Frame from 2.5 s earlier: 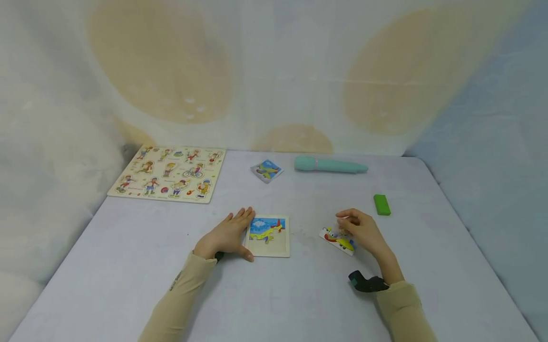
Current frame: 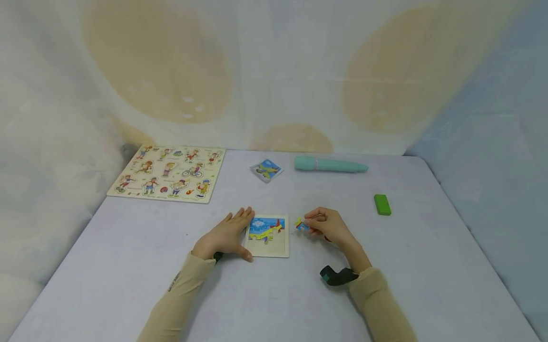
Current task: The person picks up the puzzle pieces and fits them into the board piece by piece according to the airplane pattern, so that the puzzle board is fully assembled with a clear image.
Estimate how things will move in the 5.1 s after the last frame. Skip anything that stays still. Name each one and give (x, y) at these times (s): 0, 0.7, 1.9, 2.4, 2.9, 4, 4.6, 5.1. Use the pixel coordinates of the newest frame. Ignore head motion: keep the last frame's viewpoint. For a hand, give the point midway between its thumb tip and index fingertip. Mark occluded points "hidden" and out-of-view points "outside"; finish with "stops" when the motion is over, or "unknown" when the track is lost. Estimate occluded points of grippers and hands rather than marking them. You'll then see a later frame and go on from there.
blue and yellow puzzle piece: (302, 225) (284, 228) (279, 233) (279, 232) hidden (279, 234) stops
white puzzle piece with red patch: (326, 234) (326, 234) (326, 234) (326, 234) (326, 234) (328, 234) (320, 243) (307, 252)
right hand: (307, 220) (289, 223) (283, 231) (279, 230) (265, 241) (331, 228) (329, 235) (317, 245)

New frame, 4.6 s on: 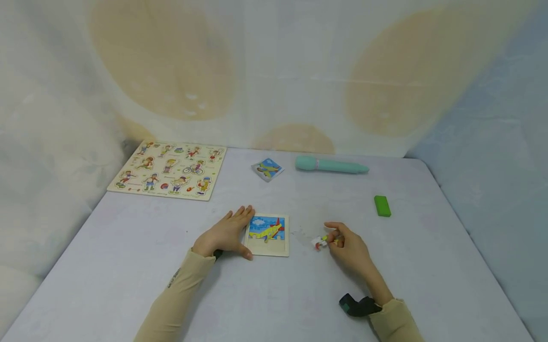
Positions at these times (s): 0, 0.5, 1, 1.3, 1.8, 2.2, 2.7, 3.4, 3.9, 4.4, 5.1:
white puzzle piece with red patch: (319, 243) (307, 252) (307, 250) (301, 242) (297, 235) (290, 235) (271, 239) (257, 243) stops
right hand: (329, 235) (317, 245) (315, 249) (308, 241) (303, 234) (295, 233) (276, 236) (263, 240) (257, 242) (257, 241) (306, 226)

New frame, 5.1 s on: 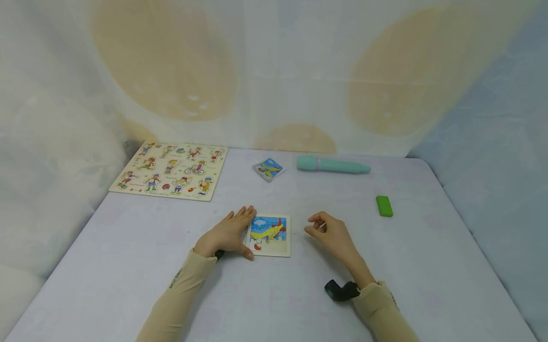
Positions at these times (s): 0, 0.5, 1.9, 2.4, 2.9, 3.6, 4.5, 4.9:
yellow and red puzzle piece: (329, 237) (329, 236) (322, 242) (317, 237) (313, 227) (295, 220) (270, 241) (269, 243)
right hand: (308, 226) (329, 235) (325, 243) (316, 241) (314, 230) (298, 220) (278, 241) (275, 242)

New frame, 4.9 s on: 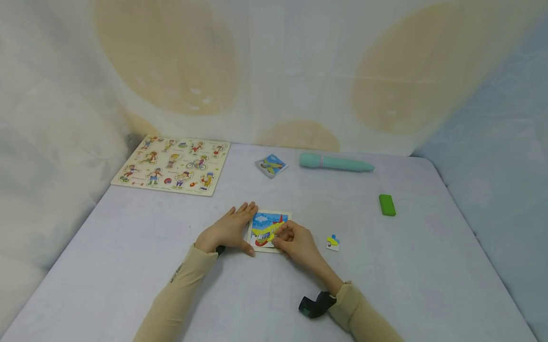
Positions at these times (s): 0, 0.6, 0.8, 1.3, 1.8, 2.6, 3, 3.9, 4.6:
white puzzle piece with yellow wingtip and blue tab: (333, 243) (333, 243) (333, 243) (333, 243) (333, 243) (332, 243) (333, 243) (330, 240) (304, 224)
right hand: (276, 239) (274, 239) (274, 240) (280, 231) (331, 221) (337, 234) (333, 240) (330, 238) (304, 221)

